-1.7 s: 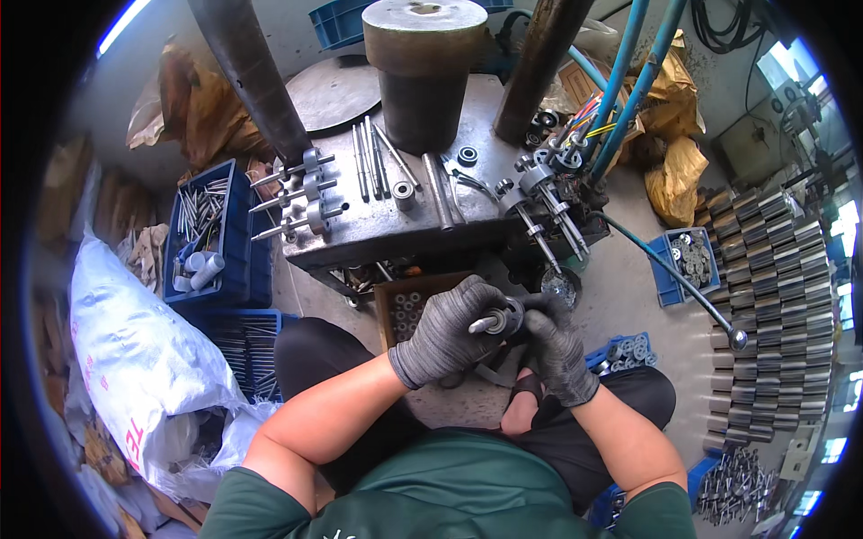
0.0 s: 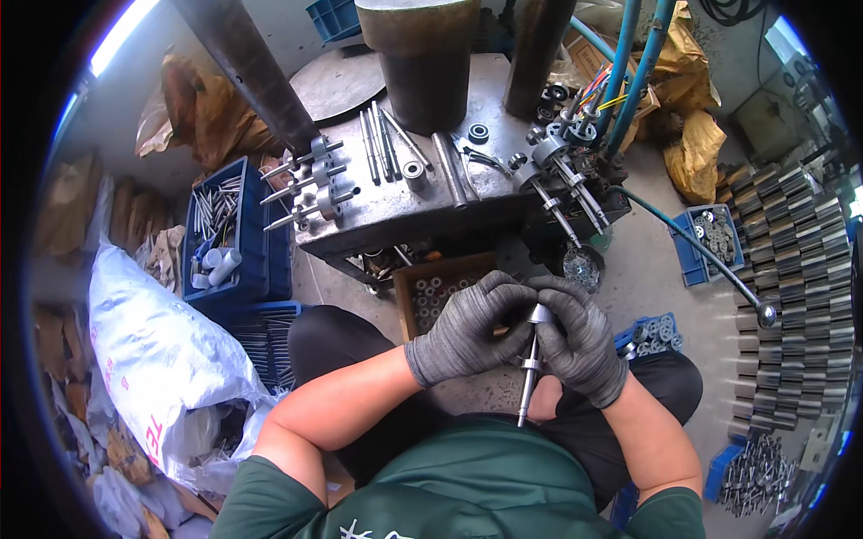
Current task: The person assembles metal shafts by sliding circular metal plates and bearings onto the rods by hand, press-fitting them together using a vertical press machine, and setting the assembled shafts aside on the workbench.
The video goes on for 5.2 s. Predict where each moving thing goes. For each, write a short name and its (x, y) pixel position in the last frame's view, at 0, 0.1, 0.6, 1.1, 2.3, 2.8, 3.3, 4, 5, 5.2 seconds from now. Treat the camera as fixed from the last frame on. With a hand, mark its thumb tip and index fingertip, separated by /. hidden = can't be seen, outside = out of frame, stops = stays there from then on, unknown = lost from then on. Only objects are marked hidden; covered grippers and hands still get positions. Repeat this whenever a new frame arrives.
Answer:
assembled steel shaft with round plate: (531, 361) (527, 361) (522, 374) (522, 383) (510, 319) (537, 299) (561, 281) (644, 342) (396, 245) (500, 218)
left hand: (529, 326)/(536, 298) (526, 325)/(531, 296) (522, 332)/(527, 307) (521, 344)/(526, 318) (487, 291)/(493, 267) (505, 283)/(515, 269) (537, 280)/(535, 264) (551, 247)/(536, 233) (393, 209)/(372, 191) (489, 198)/(459, 175)
right hand: (540, 327)/(542, 297) (537, 326)/(539, 296) (527, 339)/(532, 303) (527, 341)/(534, 312) (516, 296)/(527, 295) (538, 286)/(544, 285) (543, 265)/(539, 268) (598, 325)/(590, 276) (469, 261)/(450, 225) (488, 249)/(465, 194)

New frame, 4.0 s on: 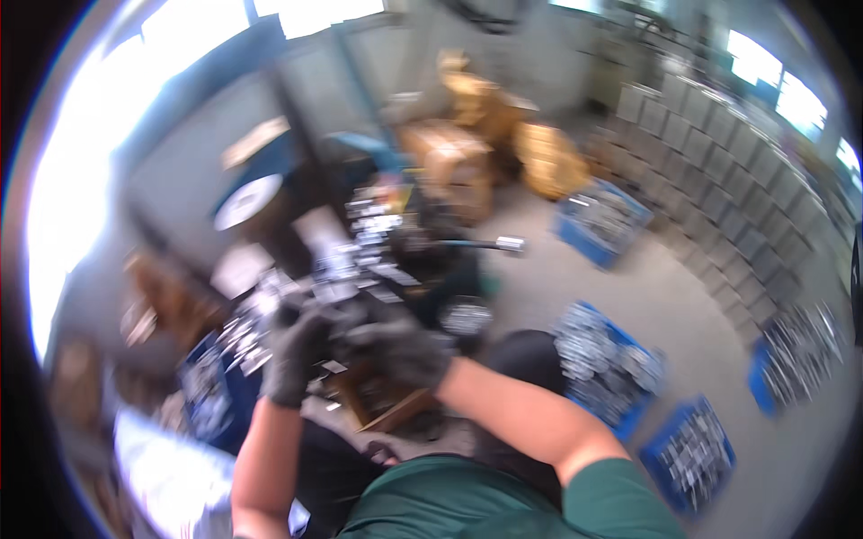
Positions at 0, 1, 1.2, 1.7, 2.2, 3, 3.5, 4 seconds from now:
assembled steel shaft with round plate: (328, 323) (235, 335) (253, 307) (239, 337) (246, 371) stops
left hand: (323, 310)/(314, 307) (255, 329)/(247, 325) (274, 303)/(269, 299) (241, 328)/(247, 333) (241, 370)/(253, 376) (281, 464)/(284, 465) (306, 494)/(304, 493) (304, 495)/(304, 493)
right hand: (355, 335)/(340, 312) (302, 340)/(293, 328) (300, 328)/(291, 307) (329, 310)/(317, 326) (341, 317)/(335, 326) (401, 346)/(393, 341) (451, 329)/(448, 321) (383, 353)/(376, 343)

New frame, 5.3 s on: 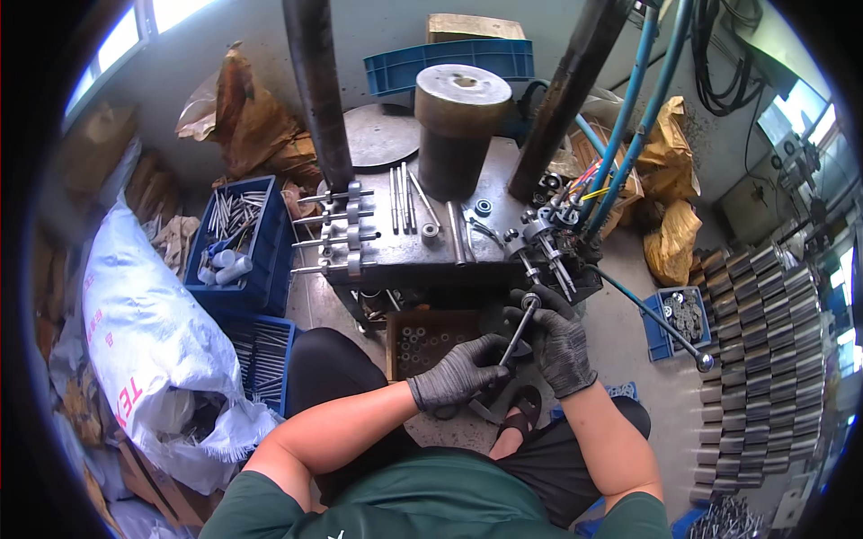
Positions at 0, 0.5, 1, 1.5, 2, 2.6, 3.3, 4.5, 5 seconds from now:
steel shaft rod: (518, 334) (521, 331) (502, 331) (486, 317) (681, 406) hidden hidden hidden hidden
left hand: (511, 372)/(516, 350) (506, 372)/(507, 357) (496, 361)/(498, 347) (479, 355)/(479, 337) (467, 379)/(471, 365) (439, 380)/(440, 368) (423, 376)/(426, 367) (422, 387)/(419, 374) (452, 391)/(446, 377)
right hand: (540, 315)/(537, 286) (542, 311)/(541, 285) (520, 302)/(513, 291) (482, 321)/(475, 311) (682, 410)/(680, 388) (621, 462)/(622, 456) (615, 443)/(619, 441) (612, 444)/(618, 450) (614, 454)/(613, 456)

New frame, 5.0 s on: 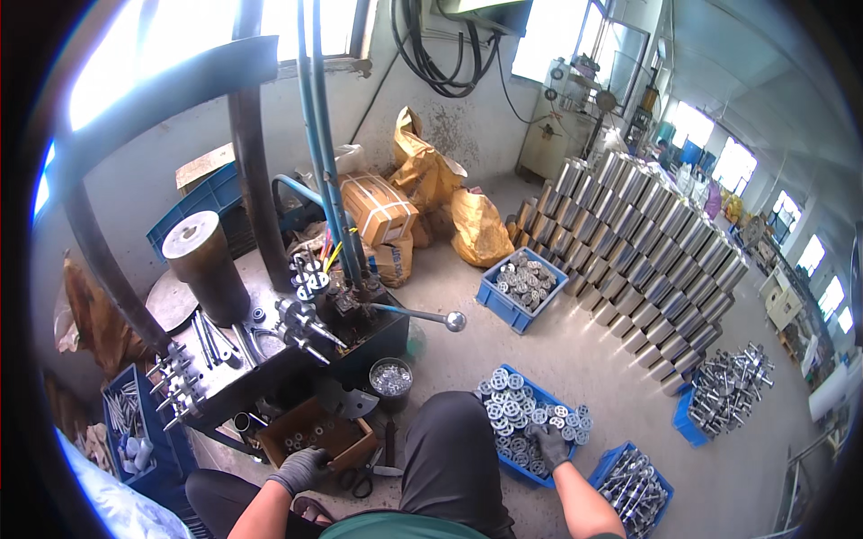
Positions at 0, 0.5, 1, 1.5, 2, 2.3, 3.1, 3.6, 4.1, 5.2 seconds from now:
steel shaft rod: hidden (418, 431) (286, 392) (298, 382) (288, 377) (291, 381) (264, 389) (193, 317) (171, 203) (187, 196)
round perforated metal plate: hidden (378, 391) (221, 365) (186, 244) (188, 234) (191, 229) (183, 233) stops
small metal bearing ring: hidden hidden hidden (298, 382) (282, 372) (280, 368) (261, 385) (204, 297) (165, 199) (185, 184)
steel pressing sleeve tube: (245, 345) (245, 345) (245, 345) (245, 345) (245, 345) (246, 348) (231, 347) (153, 280) (135, 177) (182, 140)
blue press lever with ball knob: (414, 314) (414, 314) (414, 314) (414, 314) (414, 314) (414, 314) (411, 312) (377, 273) (387, 259) (408, 309)
left hand: (334, 470)/(325, 462) (340, 449)/(337, 429) (309, 404)/(306, 380) (320, 402)/(322, 394) (303, 387)/(307, 383) (294, 382)/(298, 376) (274, 401)/(257, 376) (203, 318)/(178, 283) (173, 200)/(162, 187) (190, 197)/(181, 182)
right hand: (530, 429)/(536, 430) (415, 412)/(395, 358) (249, 370)/(251, 339) (210, 239)/(221, 207) (200, 228)/(210, 209) (202, 227)/(212, 214) (432, 326)/(428, 316) (370, 196)/(371, 193) (349, 185)/(379, 191) (422, 326)/(422, 308)

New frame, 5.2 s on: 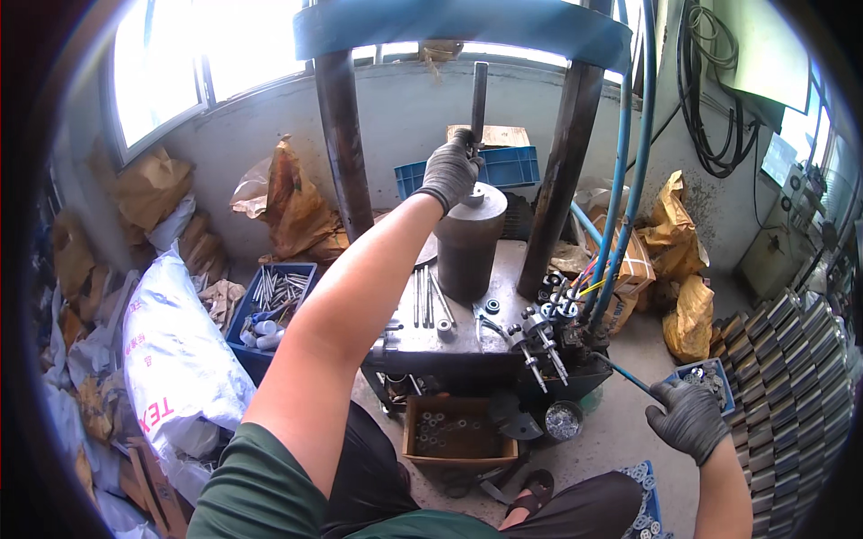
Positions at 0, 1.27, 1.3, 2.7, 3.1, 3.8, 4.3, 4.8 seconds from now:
steel pressing sleeve tube: (479, 101) (480, 105) (480, 106) (481, 112) (481, 109) (476, 115) (476, 121) (476, 122)
blue press lever with ball knob: (636, 381) (618, 399) (618, 400) (642, 351) (619, 407) (621, 391) stops
left hand: (478, 162)/(472, 143) (483, 169)/(480, 173) (483, 169)/(479, 172) (485, 173)/(484, 170) (485, 171)/(481, 168) (481, 158)/(477, 163) (478, 159)/(476, 170) (478, 163)/(475, 173)
right hand: (652, 411)/(657, 393) (628, 456)/(637, 459) (628, 456)/(638, 458) (686, 298)/(691, 271) (624, 465)/(631, 465) (642, 440)/(638, 425) (636, 449)/(632, 440) (636, 452)/(633, 441)

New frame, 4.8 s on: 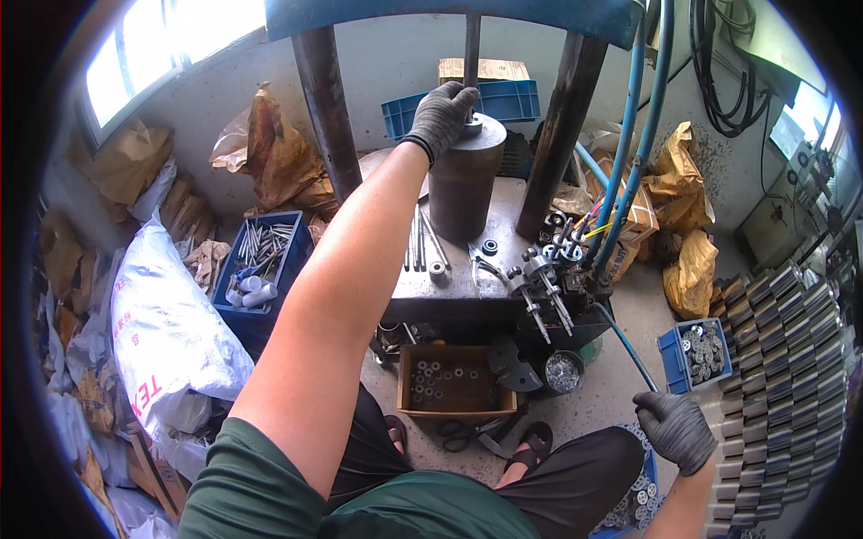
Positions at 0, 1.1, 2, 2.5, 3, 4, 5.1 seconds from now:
steel shaft rod: (469, 102) (467, 102) (473, 331) (481, 350) (481, 356) (438, 340) (351, 217)
round perforated metal plate: (472, 127) (472, 127) (478, 347) (489, 382) (496, 369) (458, 366) (368, 216)
small metal bearing ring: hidden hidden hidden hidden (485, 360) (435, 336) hidden
steel pressing sleeve tube: (472, 50) (469, 48) (471, 273) stops
blue press lever with ball knob: (630, 349) (655, 271) (657, 299) (655, 345) stops
left hand: (475, 91)/(472, 102) (477, 90)/(477, 87) (472, 303)/(482, 320) (494, 343)/(500, 346) (489, 374)/(497, 352) (422, 313)/(429, 318) (330, 212)/(337, 216)
right hand: (645, 414)/(641, 401) (699, 180)/(702, 176) (705, 242)/(707, 239) (583, 391)/(584, 362) (520, 366)/(491, 362) (486, 367)/(466, 365) (474, 368)/(458, 368)

